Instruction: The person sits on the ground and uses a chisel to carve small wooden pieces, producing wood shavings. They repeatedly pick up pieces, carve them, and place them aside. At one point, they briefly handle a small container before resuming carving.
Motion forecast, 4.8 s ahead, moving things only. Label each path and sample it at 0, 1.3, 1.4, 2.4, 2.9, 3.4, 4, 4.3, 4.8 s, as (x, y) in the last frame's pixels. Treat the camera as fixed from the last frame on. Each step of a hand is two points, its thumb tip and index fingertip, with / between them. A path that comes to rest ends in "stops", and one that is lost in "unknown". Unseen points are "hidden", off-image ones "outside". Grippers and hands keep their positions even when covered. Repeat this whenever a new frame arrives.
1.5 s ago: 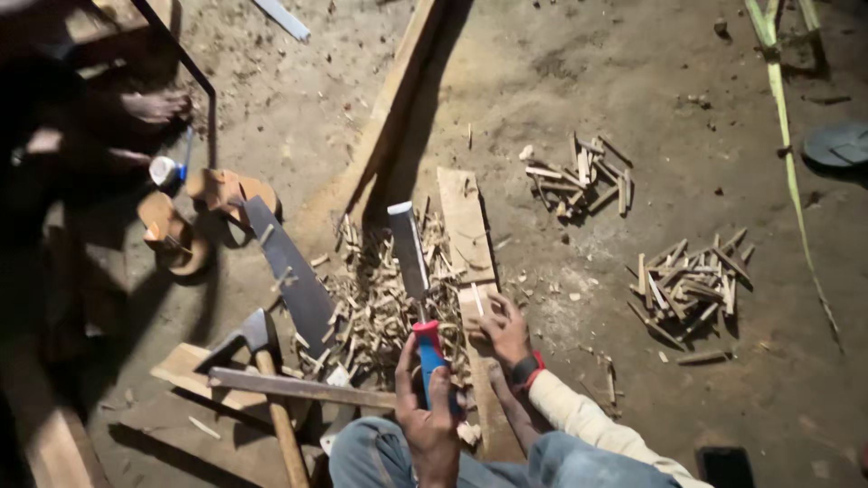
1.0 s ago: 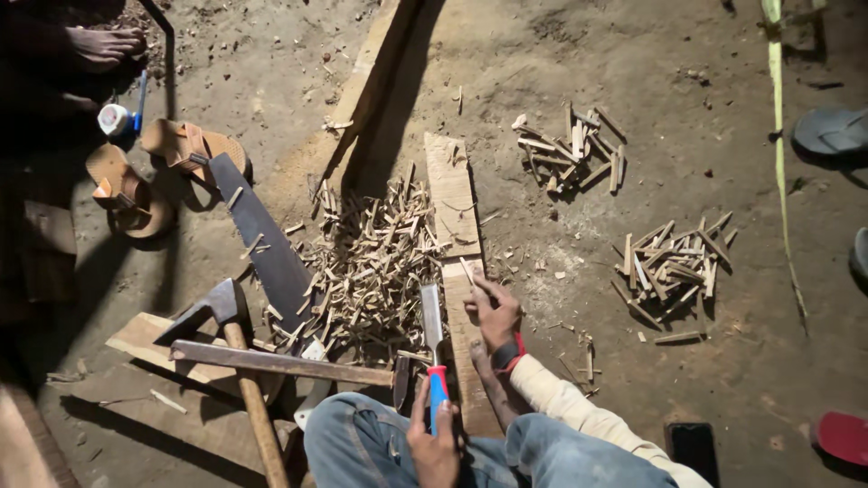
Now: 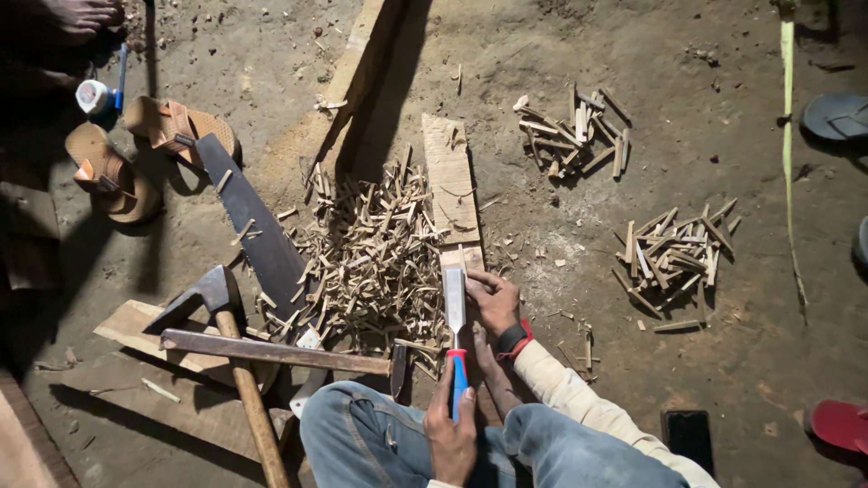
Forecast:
chisel with blue and red handle: (456, 343) (449, 309) (451, 319) (463, 334) (469, 342) (466, 301) (468, 319) (470, 308) (471, 296)
small wooden peg: (462, 263) (467, 259) (468, 260) (469, 262) (467, 262) (469, 256) (471, 260) (467, 253) (472, 248)
left hand: (465, 391)/(448, 359) (462, 351)/(445, 325) (463, 358)/(445, 331) (472, 375)/(455, 351) (477, 381)/(462, 354) (475, 339)/(462, 319) (473, 351)/(462, 331) (475, 337)/(462, 320) (479, 321)/(467, 305)
right hand: (466, 282)/(465, 270) (471, 272)/(477, 257) (471, 273)/(477, 258) (475, 276)/(476, 262) (476, 275)/(480, 255) (478, 279)/(484, 256) (474, 276)/(483, 253) (477, 265)/(482, 240) (481, 268)/(489, 243)

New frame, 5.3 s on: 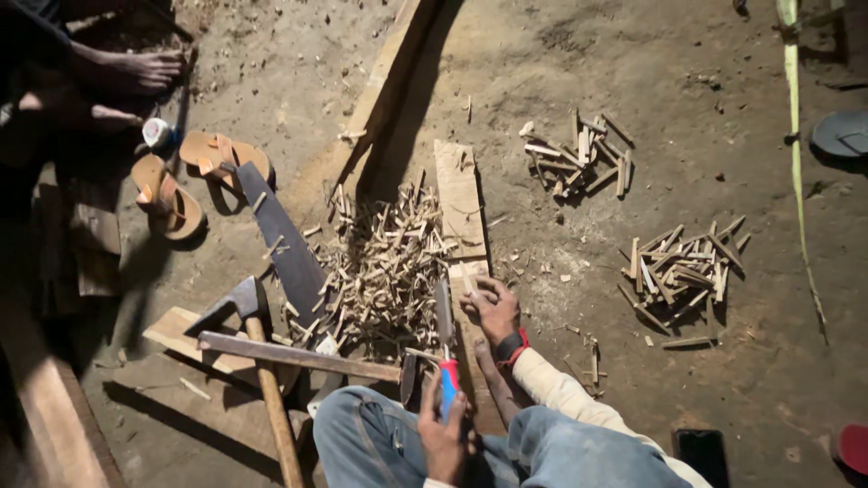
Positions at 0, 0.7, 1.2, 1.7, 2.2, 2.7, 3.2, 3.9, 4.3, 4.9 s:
chisel with blue and red handle: (448, 352) (465, 347) (471, 340) (457, 343) (451, 363) (444, 356) (445, 351) (449, 352) stops
small wooden peg: (469, 283) (470, 279) (473, 276) (472, 281) (608, 265) hidden hidden hidden hidden hidden
small wooden peg: hidden hidden hidden hidden hidden hidden (560, 172) (525, 255) (491, 271) (484, 276)
left hand: (460, 388)/(441, 361) (474, 388)/(459, 363) (484, 375)/(469, 351) (467, 379)/(452, 355) (469, 404)/(444, 377) (460, 391)/(435, 364) (462, 358)/(431, 332) (467, 391)/(440, 364) stops
right hand: (471, 291)/(473, 274) (478, 291)/(487, 264) (480, 289)/(484, 266) (479, 284)/(475, 275) (584, 289)/(607, 284) (590, 176)/(594, 160) (557, 163)/(565, 153) (517, 272)/(513, 266) (489, 286)/(490, 276) (481, 273)/(487, 270)

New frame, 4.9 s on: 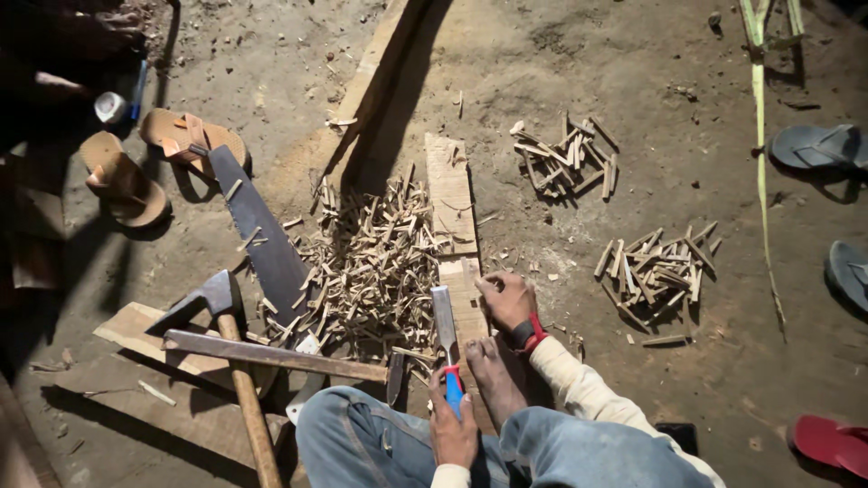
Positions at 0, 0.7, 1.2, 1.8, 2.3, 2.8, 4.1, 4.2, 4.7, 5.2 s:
chisel with blue and red handle: (449, 357) (440, 333) (402, 266) (427, 232) (432, 230) (430, 230) (462, 237) (463, 242) (461, 248) (458, 278)
small wooden peg: (481, 281) (460, 251) (463, 279) (466, 279) (466, 280) (465, 280) hidden hidden hidden hidden
left hand: (466, 397)/(441, 369) (478, 391)/(457, 355) (432, 251)/(414, 247) (465, 205)/(440, 210) (471, 203)/(447, 208) (466, 204)/(444, 209) (503, 216)/(473, 215) (507, 218)/(475, 215) (502, 225)/(474, 215) (496, 273)/(471, 259)
right hand: (479, 278)/(484, 275) (465, 256)/(465, 240) (470, 272)/(468, 259) (468, 287)/(465, 273) (468, 290)/(464, 275) (466, 290)/(463, 277) (477, 295)/(468, 284) (476, 297)/(468, 286) (469, 293)/(466, 283) (475, 273)/(475, 264)

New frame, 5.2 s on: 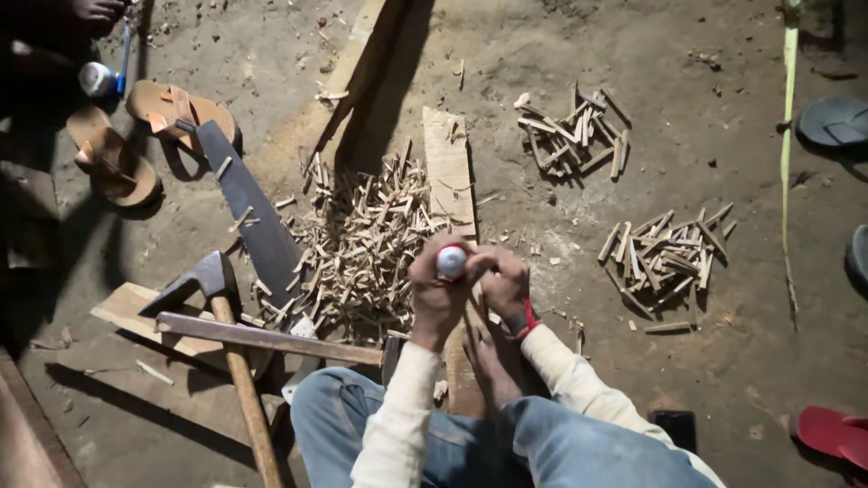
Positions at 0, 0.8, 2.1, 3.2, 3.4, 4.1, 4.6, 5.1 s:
chisel with blue and red handle: (452, 266) (431, 363) (441, 343) (451, 327) (454, 315) (455, 294) (427, 334) (435, 334)
small wooden peg: hidden (463, 258) (458, 259) (456, 262) (453, 253) (457, 241) (459, 260) (457, 260)
left hand: (492, 261)/(465, 246) (443, 425)/(412, 384) (453, 396)/(433, 362) (460, 373)/(449, 351) (462, 349)/(452, 335) (458, 333)/(449, 315) (430, 374)/(419, 356) (443, 381)/(429, 355)
right hand: (472, 258)/(472, 249) (462, 277)/(466, 248) (463, 281)/(475, 250) (459, 288)/(485, 256) (457, 286)/(480, 254) (459, 280)/(483, 246) (467, 276)/(466, 262) (462, 281)/(464, 264)

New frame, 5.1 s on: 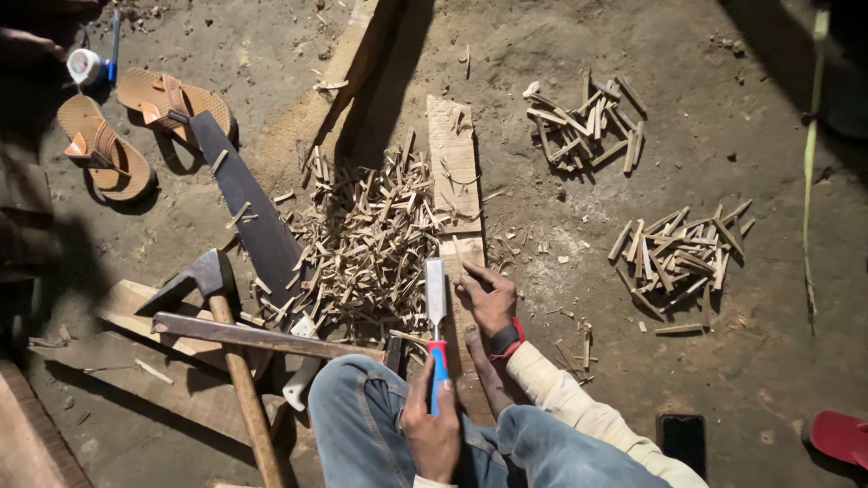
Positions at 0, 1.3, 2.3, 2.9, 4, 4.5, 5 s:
left hand: (445, 383)/(430, 356) (455, 367)/(444, 346) (446, 383)/(437, 359) (440, 383)/(431, 361) (448, 387)/(441, 365) (451, 378)/(444, 359) (452, 370)/(444, 350)
right hand: (465, 277)/(467, 260) (462, 278)/(485, 239) (457, 277)/(472, 245) (477, 265)/(478, 252) (461, 277)/(458, 269) stops

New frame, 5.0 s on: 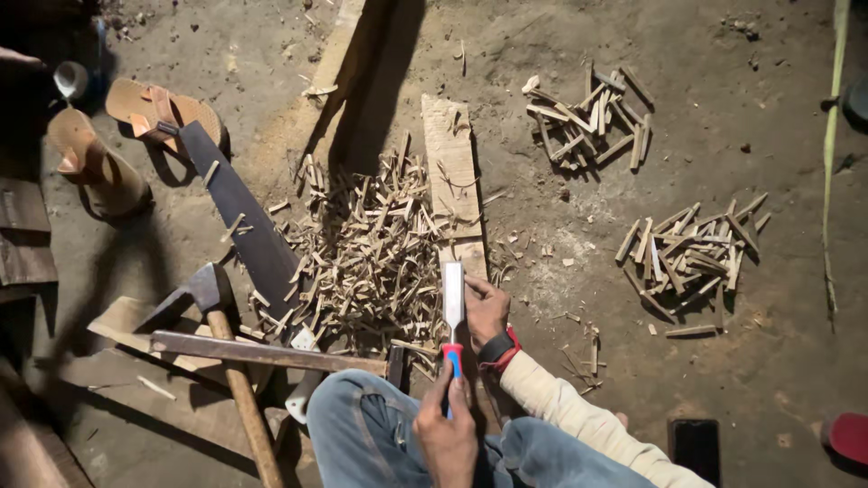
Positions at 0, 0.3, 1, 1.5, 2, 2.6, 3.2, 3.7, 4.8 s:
chisel with blue and red handle: (452, 336) (455, 306) (446, 340) (448, 341) (450, 343) (451, 343) (441, 345) (452, 345) (453, 315)
small wooden peg: hidden hidden hidden (566, 163) (571, 161) (483, 255) (470, 259) (463, 258) (459, 252)
left hand: (455, 380)/(447, 359) (461, 347)/(452, 330) (465, 386)/(437, 359) (468, 387)/(436, 360) (468, 386)/(437, 358) (470, 387)/(440, 360) (457, 397)/(435, 364) (458, 396)/(444, 365) (458, 357)/(447, 336)
right hand: (458, 277)/(458, 271) (459, 277)/(456, 269) (552, 247)/(543, 243) (561, 170)/(568, 150) (567, 175)/(570, 164) (485, 275)/(485, 264) (478, 277)/(471, 269) (474, 280)/(466, 270) (469, 280)/(465, 272)

